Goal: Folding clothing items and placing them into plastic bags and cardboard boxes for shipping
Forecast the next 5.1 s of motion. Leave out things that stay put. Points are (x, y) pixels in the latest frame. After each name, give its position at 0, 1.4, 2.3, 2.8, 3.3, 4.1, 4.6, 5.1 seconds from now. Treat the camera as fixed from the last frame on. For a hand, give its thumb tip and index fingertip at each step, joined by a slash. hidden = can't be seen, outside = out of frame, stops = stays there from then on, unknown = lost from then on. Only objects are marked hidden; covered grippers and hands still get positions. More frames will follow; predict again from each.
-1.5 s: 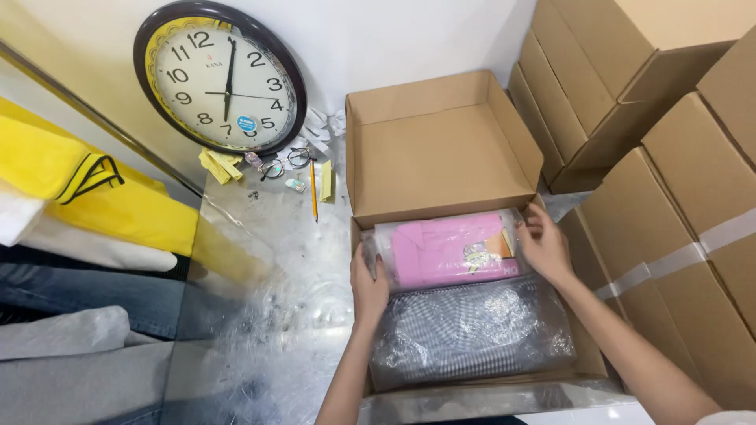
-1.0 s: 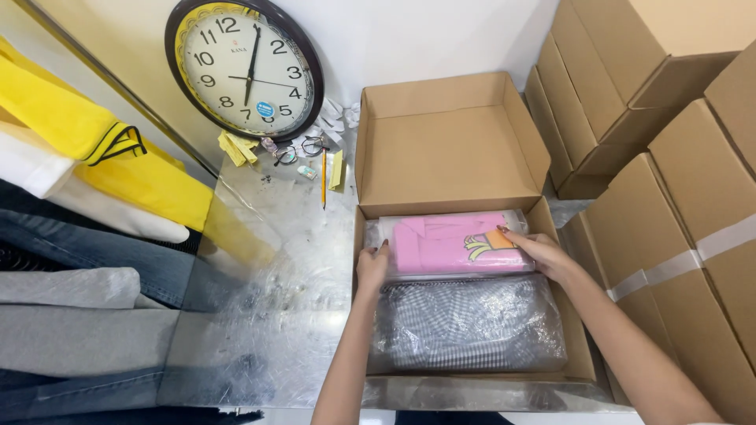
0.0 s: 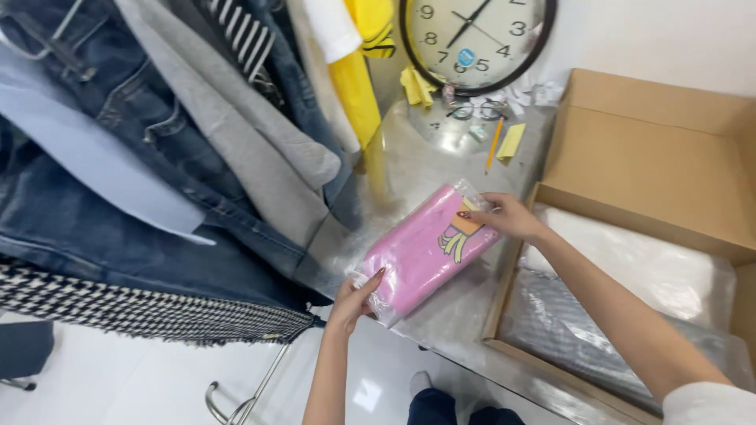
pink garment in plastic bag: (423, 253) (347, 238) stops
white garment in plastic bag: (632, 266) (632, 266) (606, 258) (619, 257) (708, 232) (428, 202) (419, 252) (430, 254)
left hand: (380, 276)/(371, 280) (447, 220)/(436, 214) (585, 275)/(580, 237) (589, 267)/(582, 235) (628, 263)/(637, 173) (423, 195)/(420, 192) (423, 235)/(407, 229) (436, 217)/(421, 202)
right hand: (462, 218)/(464, 203) (612, 221)/(608, 210) (661, 268)/(679, 290) (664, 271)/(674, 280) (735, 238)/(751, 220) (463, 183)/(501, 162) (436, 247)/(463, 252) (476, 237)/(478, 223)

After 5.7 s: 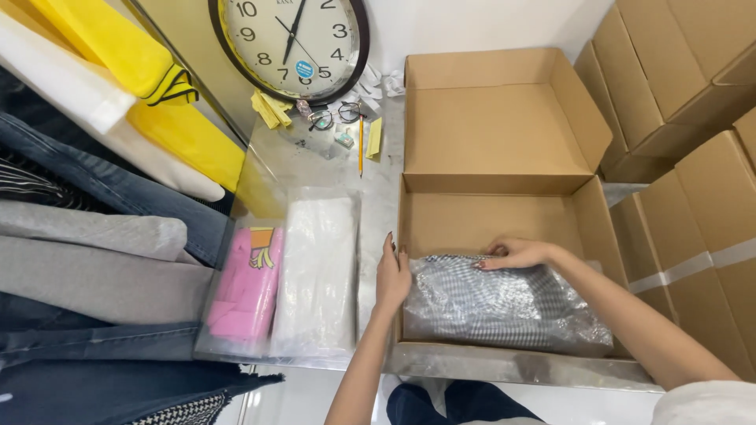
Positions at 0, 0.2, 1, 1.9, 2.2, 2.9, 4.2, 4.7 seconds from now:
checkered garment in clear zip bag: (502, 303) (505, 307) (513, 264) (324, 260) (286, 278) (276, 270) stops
brown cardboard box with hinged lid: (500, 191) (500, 191) (500, 191) (500, 191) (500, 191) (500, 191) (496, 187) (517, 217)
left hand: (402, 253)/(389, 234) (403, 250)/(387, 238) (463, 265)/(448, 275) (281, 244)/(281, 245) (261, 252)/(253, 255) (265, 193)/(253, 183) (401, 168)/(400, 161) (403, 221)/(392, 190)
right hand: (480, 264)/(487, 253) (477, 282)/(487, 277) (498, 237)/(501, 237) (334, 223)/(349, 219) (290, 246)/(322, 247) (386, 192)/(383, 189) (606, 164)/(606, 161) (605, 210)/(612, 197)

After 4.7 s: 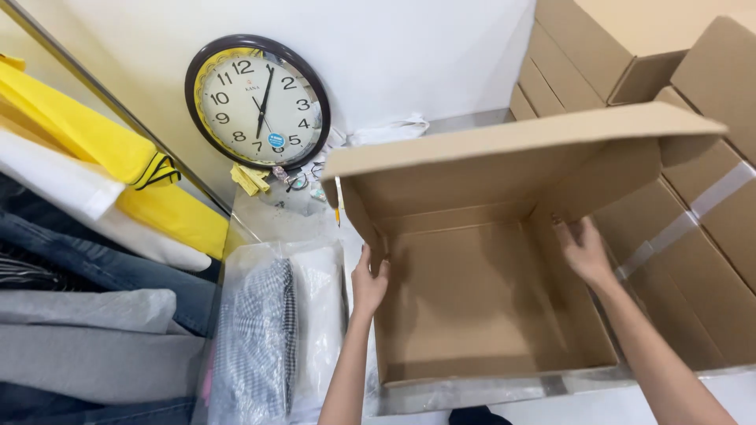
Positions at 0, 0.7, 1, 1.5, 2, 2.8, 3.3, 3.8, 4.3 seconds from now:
brown cardboard box with hinged lid: (484, 242) (521, 320) (515, 320) (503, 317) (538, 311) (537, 270) (532, 269) (533, 326) (532, 368)
left hand: (382, 264)/(367, 236) (351, 335)/(378, 289) (367, 377)/(395, 337) (394, 379)/(407, 358) (391, 341)/(391, 300) (371, 261)/(381, 255) (387, 279)/(362, 249) (390, 359)/(380, 327) (405, 402)/(399, 391)
right hand: (562, 223)/(565, 210) (691, 306)/(659, 263) (660, 347)/(630, 321) (627, 384)/(595, 353) (684, 326)/(654, 264) (710, 219)/(678, 193) (691, 244)/(660, 238) (698, 325)/(648, 309) (638, 372)/(646, 356)

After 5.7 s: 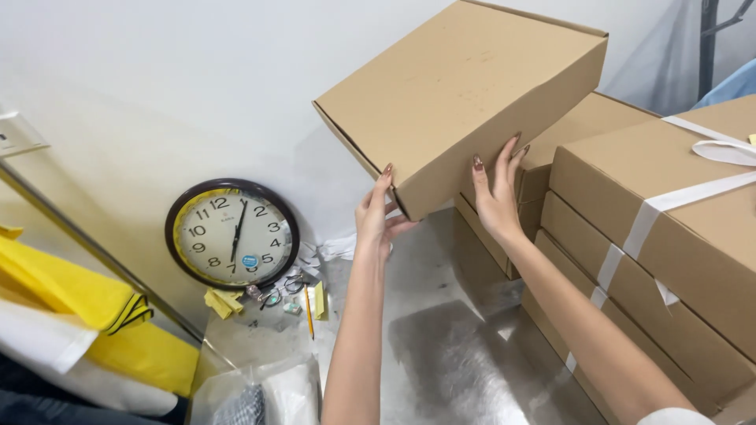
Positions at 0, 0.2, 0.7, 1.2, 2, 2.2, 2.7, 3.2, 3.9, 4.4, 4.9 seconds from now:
checkered garment in clear zip bag: (240, 407) (240, 407) (240, 407) (240, 407) (240, 407) (240, 407) (240, 407) outside (294, 413) (405, 365) (408, 364)
brown cardboard box with hinged lid: (467, 100) (499, 89) (562, 84) (575, 89) (560, 99) stops
left hand: (389, 171)/(390, 181) (437, 140)/(428, 160) (523, 114)/(497, 140) (538, 115)/(508, 149) (461, 157)/(463, 164) (442, 189)/(438, 177) (288, 347)/(285, 328) outside outside (322, 375)/(326, 375) (356, 340)/(348, 319)
right hand: (477, 162)/(516, 134) (496, 154)/(528, 132) (530, 180)/(548, 171) (536, 170)/(550, 169) (521, 175)/(538, 162) (498, 195)/(521, 181) (373, 296)/(369, 284) outside (262, 421)/(293, 396) (392, 358)/(408, 342) (407, 351)/(423, 337)

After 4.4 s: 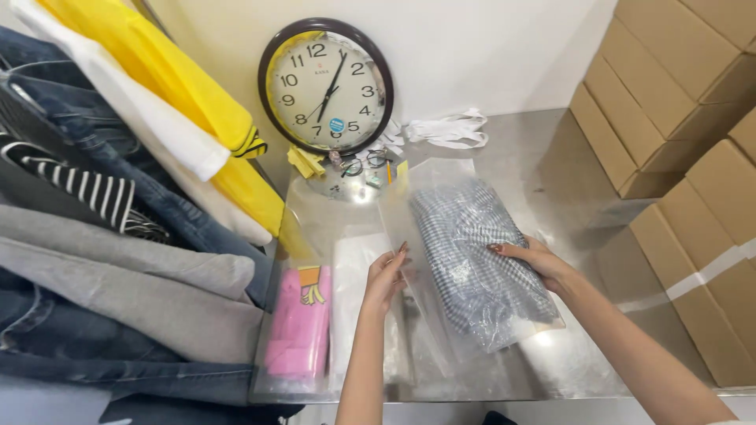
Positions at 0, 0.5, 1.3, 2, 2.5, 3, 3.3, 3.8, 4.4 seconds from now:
checkered garment in clear zip bag: (478, 260) (489, 254) (488, 254) (483, 267) (443, 255) (440, 250) (440, 242) (447, 246) (462, 253)
left hand: (405, 250)/(404, 252) (447, 225)/(439, 204) (503, 231)/(488, 206) (482, 248)/(450, 258) (432, 242)/(402, 242) (427, 237)/(397, 229) (467, 251)/(468, 243) (565, 336)/(561, 343) (529, 347)/(541, 362)
right hand: (489, 248)/(498, 239) (497, 247)/(506, 238) (580, 213)/(587, 209) (538, 258)/(539, 264) (520, 273)/(549, 254) (540, 283)/(547, 283) (584, 286)/(585, 292) (559, 291)/(565, 299) (541, 309)/(541, 312)

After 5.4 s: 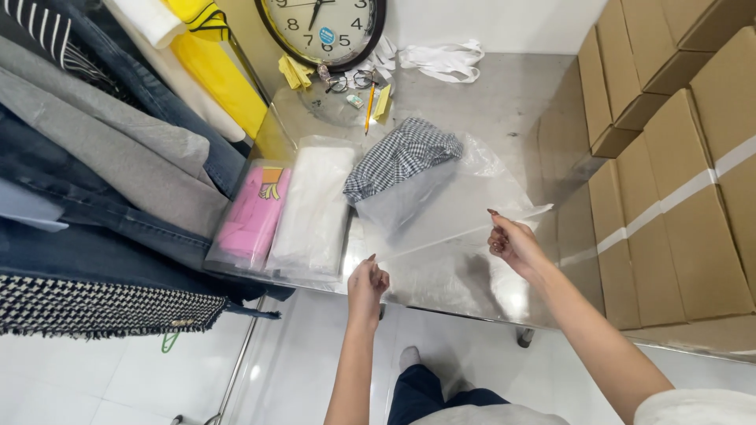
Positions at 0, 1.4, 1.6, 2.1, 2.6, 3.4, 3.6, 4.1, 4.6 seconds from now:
checkered garment in clear zip bag: (402, 168) (405, 174) (408, 178) (412, 182) (416, 185) (420, 190) (426, 190) (439, 186) (451, 207)
left hand: (374, 262)/(377, 268) (443, 228)/(439, 226) (465, 220)/(459, 220) (520, 275)/(508, 269) (401, 183)/(404, 193) (406, 153)/(394, 163) (414, 162)/(400, 166) (426, 163)/(414, 166) (413, 149)/(417, 167)
right hand: (489, 212)/(502, 226) (518, 205)/(528, 218) (547, 229)/(555, 239) (494, 212)/(483, 208) (442, 192)/(448, 200) (446, 170)/(459, 199) (436, 167)/(459, 185) (443, 145)/(461, 168) (465, 191)/(481, 188)

